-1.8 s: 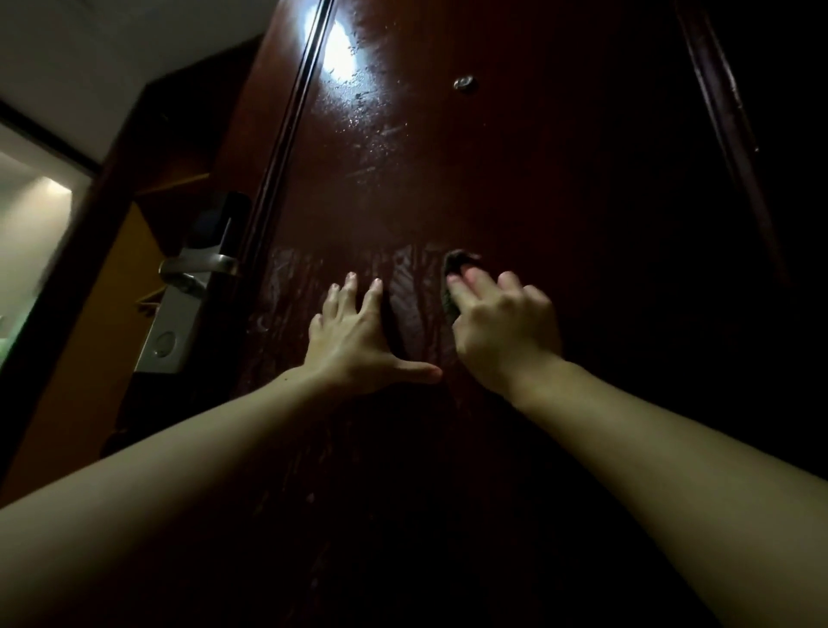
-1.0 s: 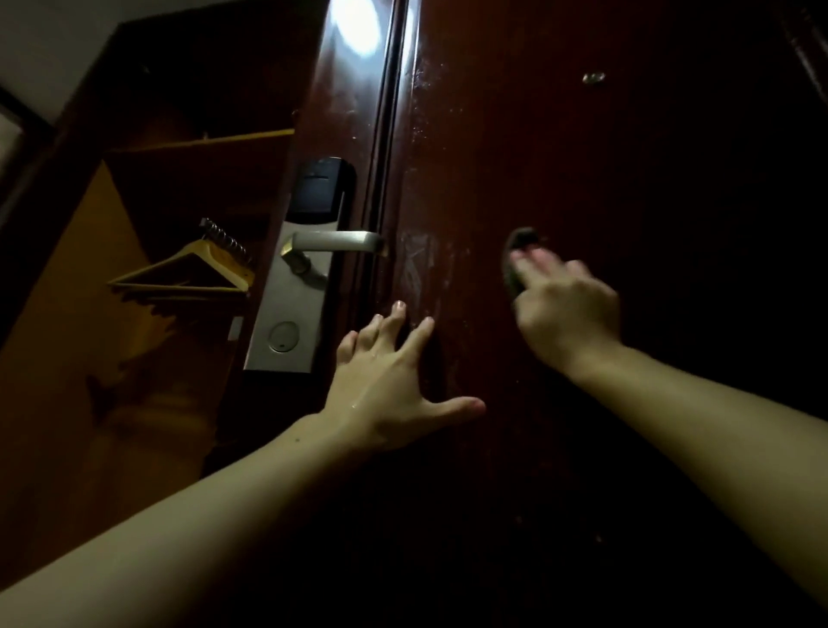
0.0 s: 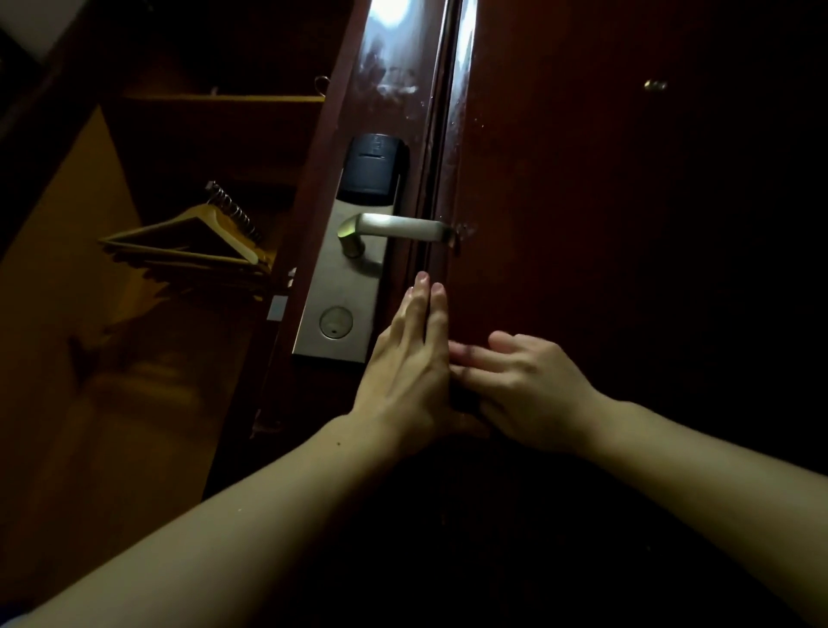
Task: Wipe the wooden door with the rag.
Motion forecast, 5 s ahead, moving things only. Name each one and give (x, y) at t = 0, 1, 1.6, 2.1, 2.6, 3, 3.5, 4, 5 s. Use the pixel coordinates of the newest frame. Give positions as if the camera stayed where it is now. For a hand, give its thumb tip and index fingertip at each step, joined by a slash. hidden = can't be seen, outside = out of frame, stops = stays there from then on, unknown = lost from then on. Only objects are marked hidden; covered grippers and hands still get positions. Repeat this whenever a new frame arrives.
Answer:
dark gray rag: (453, 269) (473, 286) (519, 344) (767, 336) outside outside outside outside (575, 429)
left hand: (492, 420)/(435, 274) (488, 428)/(445, 286) (520, 459)/(497, 293) (697, 472)/(611, 345) (774, 478)/(690, 343) (814, 484)/(717, 348) (812, 483)/(732, 346) (674, 421)/(641, 348) (472, 528)/(482, 384)
right hand: (469, 400)/(444, 378) (473, 351)/(458, 320) (551, 402)/(524, 362) (744, 389)/(739, 339) outside outside outside outside (593, 502)/(572, 446)

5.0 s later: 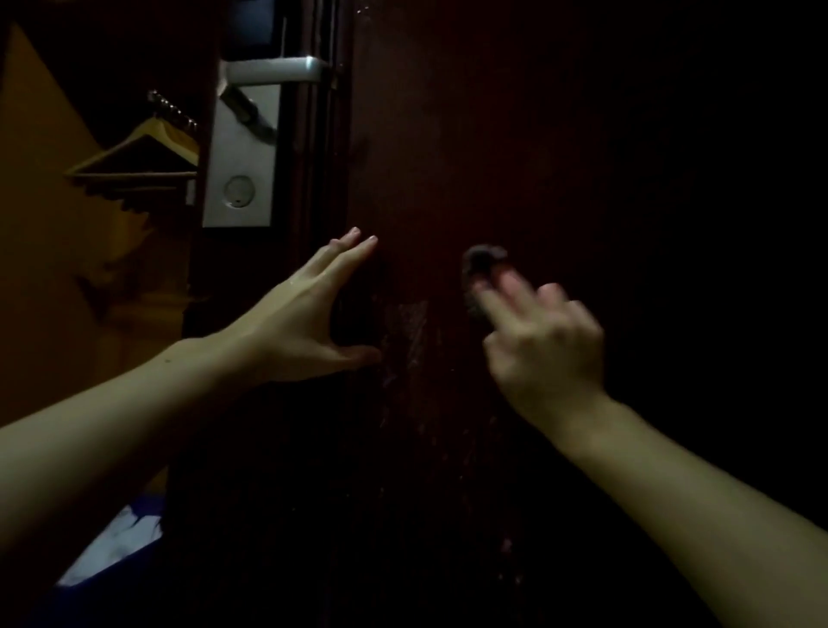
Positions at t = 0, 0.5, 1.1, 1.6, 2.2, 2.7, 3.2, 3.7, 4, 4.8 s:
dark gray rag: (483, 268) (344, 333) (345, 373) (340, 392) (358, 401) (538, 381) (628, 378) outside (807, 344) outside
left hand: (379, 359)/(379, 232) (359, 396)/(341, 230) (363, 418)/(352, 253) (332, 458)/(370, 284) (328, 454)/(370, 300) (544, 475)/(515, 321) (615, 463)/(558, 316) (697, 475)/(624, 313) (704, 472)/(636, 313) (707, 474)/(643, 315)
right hand: (497, 330)/(485, 286) (385, 378)/(358, 346) (376, 420)/(355, 401) (366, 430)/(343, 404) (379, 450)/(372, 427) (550, 431)/(542, 402) (643, 437)/(629, 381) (824, 437)/(815, 375) (812, 412)/(795, 353) outside

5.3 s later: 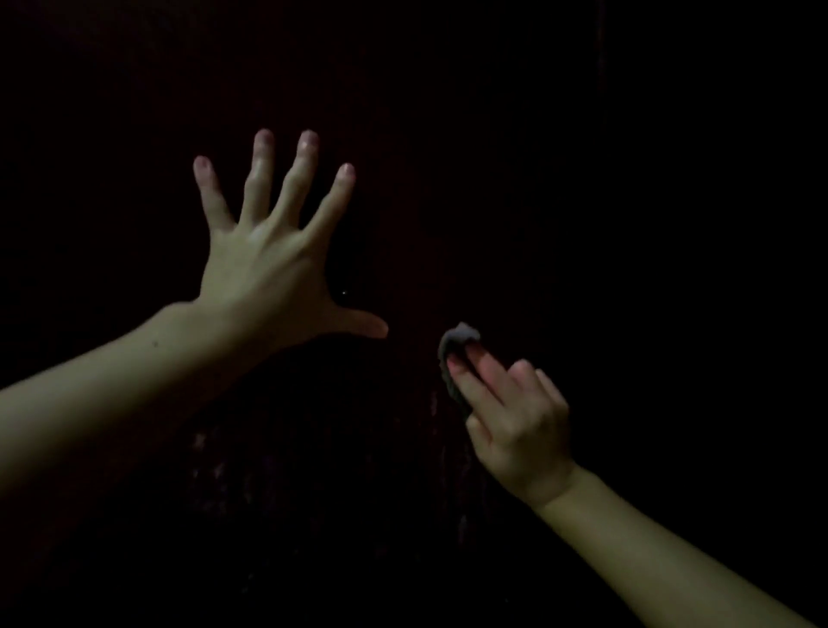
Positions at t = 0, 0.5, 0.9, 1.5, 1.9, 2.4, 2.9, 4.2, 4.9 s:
dark gray rag: (457, 350) (334, 394) (381, 349) (128, 417) (22, 365) outside outside outside (275, 527)
left hand: (387, 336)/(349, 167) (219, 422)/(203, 270) (176, 398)/(117, 258) outside outside outside outside outside (230, 490)/(220, 408)
right hand: (475, 401)/(450, 353) (360, 454)/(330, 403) (373, 409)/(367, 351) (152, 484)/(112, 436) (61, 434)/(34, 388) outside outside outside (277, 562)/(254, 532)

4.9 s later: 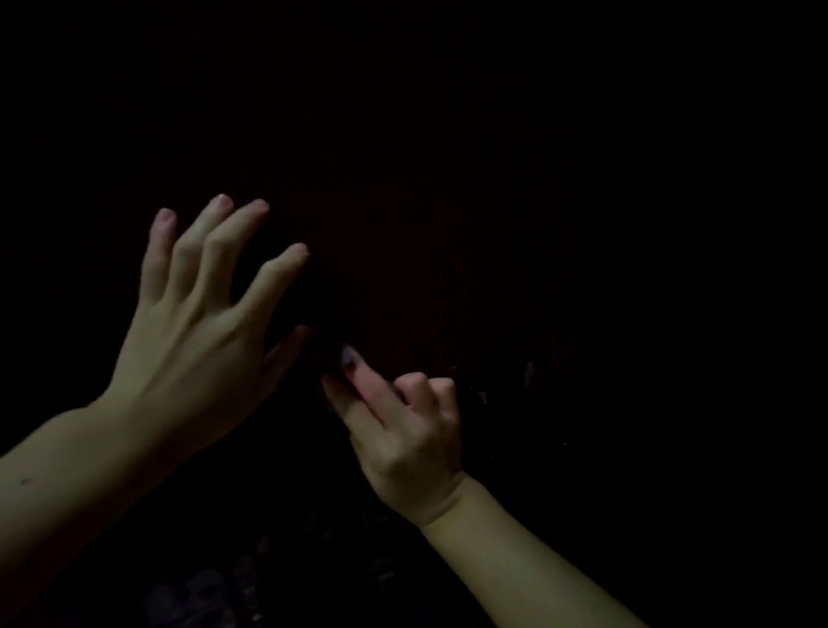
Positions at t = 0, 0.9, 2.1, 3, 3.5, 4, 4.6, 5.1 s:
dark gray rag: (347, 363) (527, 312) (641, 281) (645, 344) (553, 435) (504, 466) (527, 429) (531, 419)
left hand: (303, 321)/(284, 234) (447, 308)/(442, 210) (485, 318)/(466, 214) (496, 363)/(474, 255) (500, 403)/(478, 290) (490, 420)/(481, 302) (375, 438)/(318, 350) (216, 506)/(242, 416)
right hand: (351, 395)/(328, 364) (507, 338)/(518, 295) (615, 298)/(638, 262) (645, 361)/(639, 337) (559, 446)/(551, 436) (510, 472)/(504, 472) (517, 441)/(516, 414) (516, 437)/(530, 400)

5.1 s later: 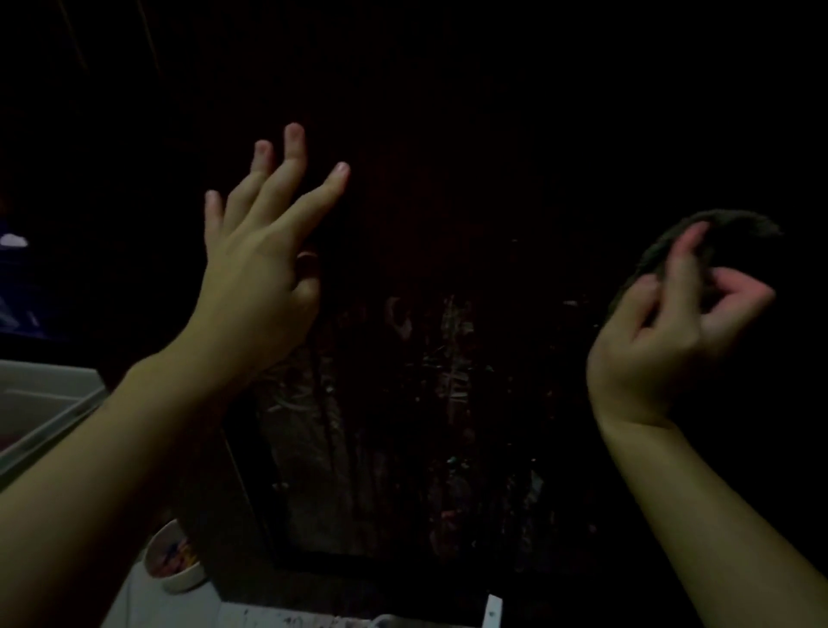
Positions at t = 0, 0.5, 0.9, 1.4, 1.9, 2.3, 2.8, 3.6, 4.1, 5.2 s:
dark gray rag: (692, 253) (631, 247) (353, 322) (361, 304) (273, 245) (239, 324) (244, 412) (241, 422) (306, 442) (365, 429)
left hand: (304, 259)/(339, 160) (272, 261)/(321, 159) (208, 280)/(249, 202) (213, 281)/(257, 216) (150, 307)/(208, 249) (143, 368)/(170, 286) (151, 357)/(139, 260) (120, 362)/(166, 280) (212, 361)/(195, 281) (360, 383)/(347, 275)
right hand: (661, 274)/(699, 228) (613, 272)/(643, 226) (361, 329)/(347, 309) (356, 331)/(330, 296) (275, 274)/(257, 241) (253, 334)/(245, 321) (265, 429)/(243, 412) (271, 447)/(261, 431) (322, 460)/(303, 445) (363, 434)/(353, 424)

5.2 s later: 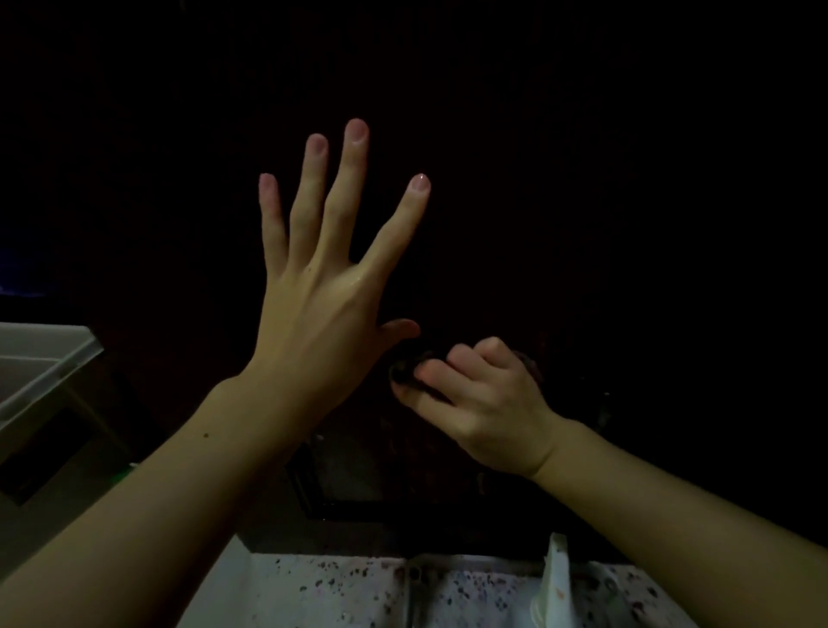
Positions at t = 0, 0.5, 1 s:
dark gray rag: (420, 370) (597, 322) (771, 303)
left hand: (421, 315)/(407, 174) (507, 264)/(516, 169) (677, 255)/(762, 151)
right hand: (419, 376)/(406, 366) (577, 331)/(587, 306) (738, 307)/(765, 284)

